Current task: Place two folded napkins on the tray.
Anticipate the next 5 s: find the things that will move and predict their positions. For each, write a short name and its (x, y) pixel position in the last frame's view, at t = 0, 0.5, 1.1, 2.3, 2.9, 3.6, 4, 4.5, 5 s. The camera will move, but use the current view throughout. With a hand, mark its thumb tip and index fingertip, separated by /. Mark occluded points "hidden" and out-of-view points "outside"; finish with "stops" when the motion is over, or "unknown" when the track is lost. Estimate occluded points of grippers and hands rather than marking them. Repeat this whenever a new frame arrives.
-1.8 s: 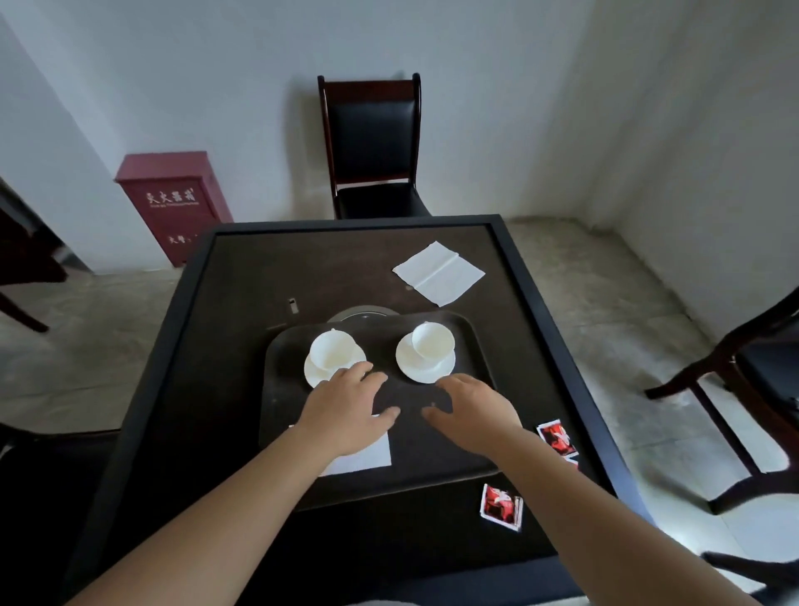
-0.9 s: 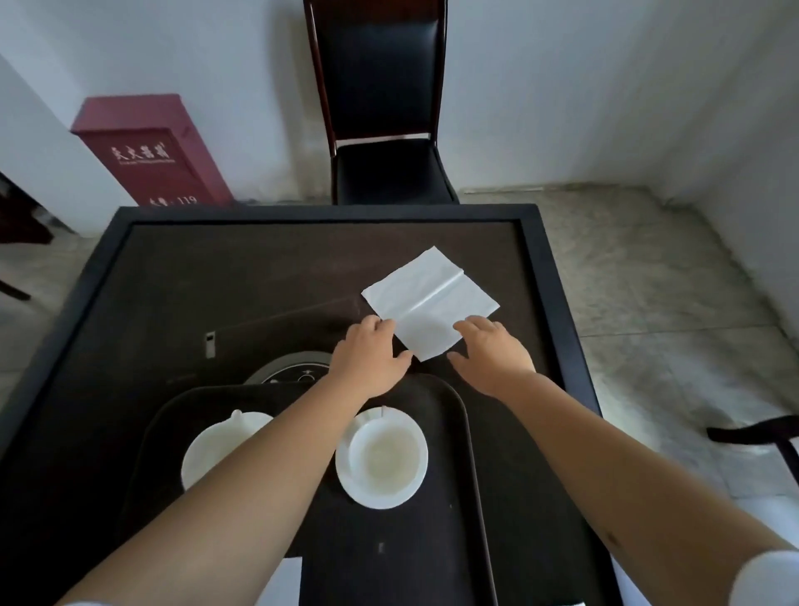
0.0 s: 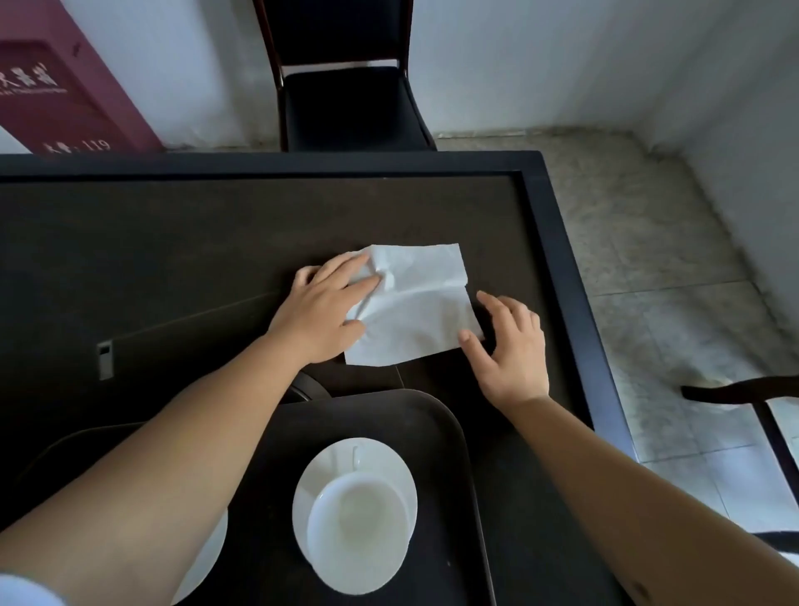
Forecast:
white paper napkin: (411, 302) (401, 300) (391, 297) (388, 334) (400, 350) outside outside outside outside
left hand: (353, 318)/(376, 276) (346, 300)/(351, 271) (348, 276)/(313, 222) (341, 325)/(339, 300) (338, 333)/(344, 336) outside outside outside outside
right hand: (464, 329)/(480, 296) (437, 260)/(451, 232) (435, 266)/(438, 249) (430, 305)/(432, 282) (454, 323)/(453, 331) outside outside outside outside

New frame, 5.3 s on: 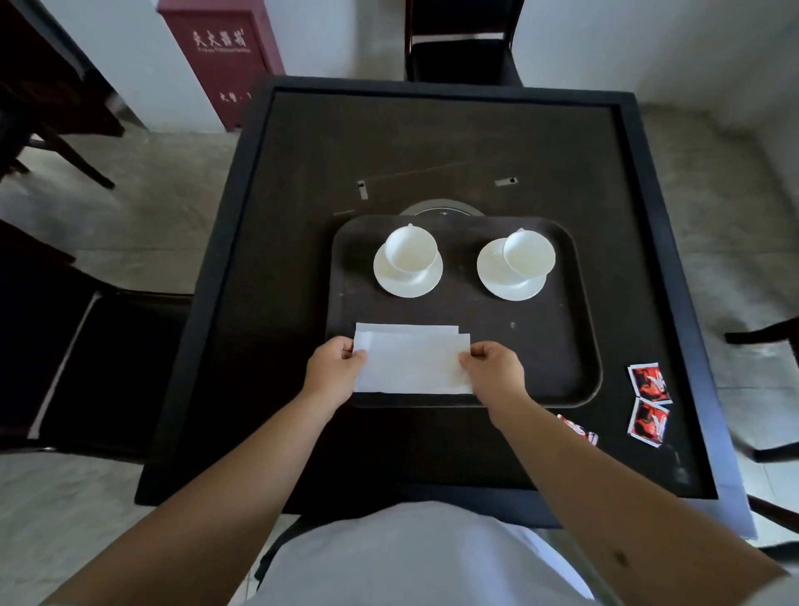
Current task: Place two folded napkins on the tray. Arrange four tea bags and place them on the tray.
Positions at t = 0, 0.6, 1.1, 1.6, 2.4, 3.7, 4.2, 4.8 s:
red and black tea bag packet: (577, 431) (577, 431) (577, 431) (577, 431) (577, 431) (577, 431) (577, 431) (595, 444)
left hand: (361, 351)/(362, 356) (357, 338)/(354, 350) (355, 342)/(356, 337) (371, 381)/(369, 360) (422, 434)/(393, 359) (534, 472)/(527, 428) (571, 465)/(563, 441) (603, 451)/(582, 433)
right hand: (464, 350)/(463, 353) (458, 340)/(457, 338) (460, 343)/(457, 342) (434, 381)/(437, 361) (438, 453)/(460, 368) (584, 503)/(590, 482) (598, 486)/(602, 476) (612, 460)/(611, 458)

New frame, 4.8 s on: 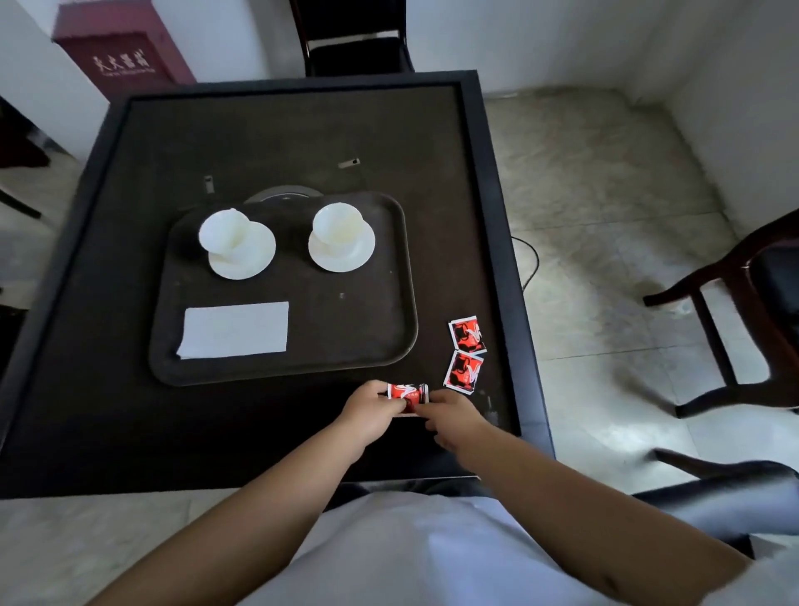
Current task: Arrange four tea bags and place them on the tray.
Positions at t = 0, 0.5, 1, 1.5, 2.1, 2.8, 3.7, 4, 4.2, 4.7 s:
red and black tea bag packet: (407, 397) (408, 398) (406, 392) (395, 387) (395, 378) hidden hidden hidden hidden hidden
red and black tea bag packet: (463, 371) (463, 371) (464, 368) (453, 378) (422, 366) (409, 376) (415, 376) (418, 375) (416, 372) (409, 372)
left hand: (404, 401)/(396, 389) (408, 401)/(409, 391) (406, 394)/(409, 387) (394, 388)/(398, 380) (390, 361)/(405, 365) (401, 376)/(412, 367) (414, 372)/(415, 366) (415, 370)/(418, 365) (412, 370)/(416, 364) (404, 365)/(405, 361)
right hand: (416, 409)/(416, 408) (421, 395)/(425, 406) (457, 371)/(464, 382) (463, 374)/(467, 375) (425, 356)/(417, 354) (419, 362)/(415, 370) (425, 361)/(425, 373) (427, 358)/(427, 371) (437, 342)/(434, 365) (468, 338)/(474, 330)

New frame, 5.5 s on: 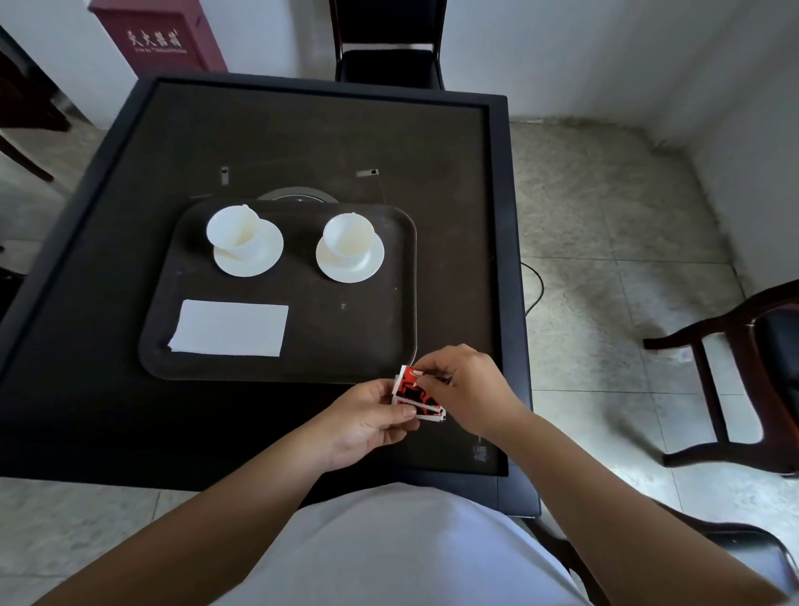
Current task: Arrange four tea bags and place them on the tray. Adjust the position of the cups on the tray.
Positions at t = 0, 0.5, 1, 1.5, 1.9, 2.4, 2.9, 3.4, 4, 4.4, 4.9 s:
red and black tea bag packet: (418, 392) (410, 391) (403, 396) (363, 398) (327, 377) (327, 345) (340, 331) stops
left hand: (416, 407)/(421, 394) (401, 389)/(410, 383) (396, 396)/(402, 387) (354, 396)/(360, 386) (315, 372)/(322, 366) (316, 342)/(319, 339) (329, 331)/(325, 332) (335, 332)/(327, 328) (332, 322)/(322, 323) (313, 331)/(296, 288) (276, 330)/(242, 247)
right hand: (419, 374)/(409, 370) (418, 377)/(426, 345) (421, 388)/(413, 378) (378, 397)/(377, 397) (341, 378)/(337, 378) (337, 346)/(337, 347) (350, 328)/(353, 333) (358, 334)/(364, 333) (356, 326)/(374, 322) (332, 344)/(367, 290) (277, 338)/(338, 258)

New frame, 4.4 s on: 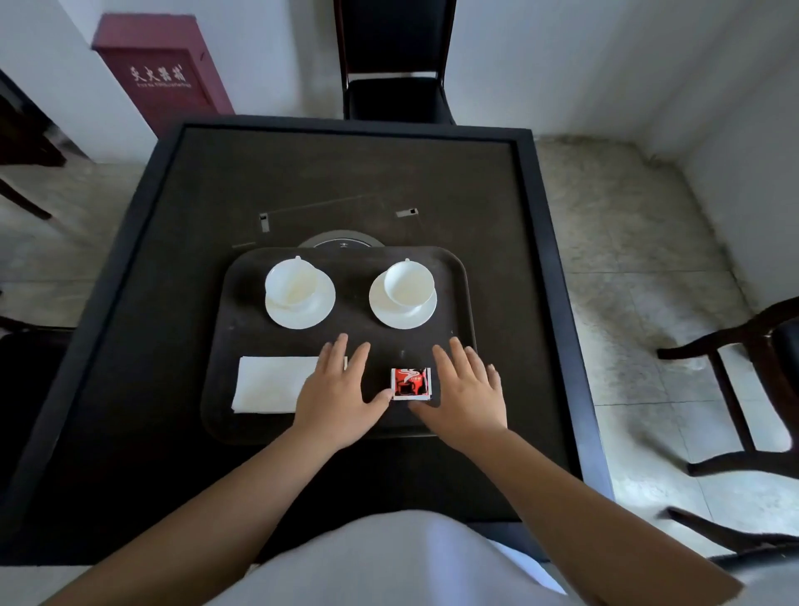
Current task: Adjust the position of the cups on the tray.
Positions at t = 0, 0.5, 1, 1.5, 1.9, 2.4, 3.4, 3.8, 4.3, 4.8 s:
left hand: (389, 387)/(363, 342) (374, 400)/(332, 315) (349, 387)/(329, 309) (389, 313)/(368, 265) (401, 295)/(377, 268) (391, 299)/(385, 291) (383, 286)/(386, 270) (384, 293)/(385, 274) (381, 290)/(359, 262) (301, 310)/(268, 274)
right hand: (408, 399)/(437, 341) (383, 411)/(432, 322) (367, 398)/(410, 321) (423, 335)/(429, 274) (435, 305)/(409, 254) (412, 314)/(398, 260) (422, 295)/(424, 282) (424, 289)/(421, 275) (405, 300)/(433, 260) (315, 343)/(324, 268)

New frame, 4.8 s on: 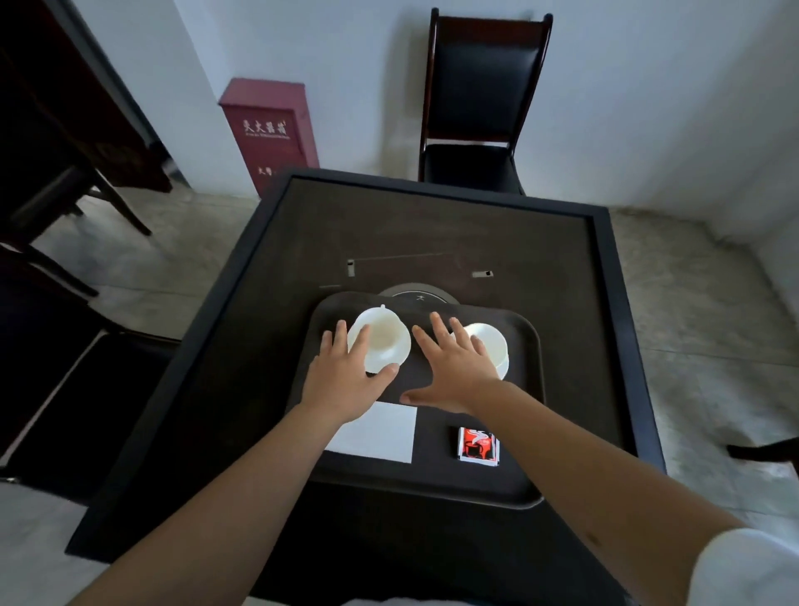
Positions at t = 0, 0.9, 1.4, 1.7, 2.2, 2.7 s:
left hand: (393, 361)/(365, 322) (368, 344)/(361, 331) (366, 346)/(360, 324) (353, 330)/(352, 319) (350, 327)/(354, 317) (357, 335)/(362, 308)
right hand: (400, 393)/(415, 322) (399, 328)/(378, 296) (396, 313)/(390, 317) (397, 328)/(394, 318) (397, 333)/(397, 315) (404, 333)/(399, 332)

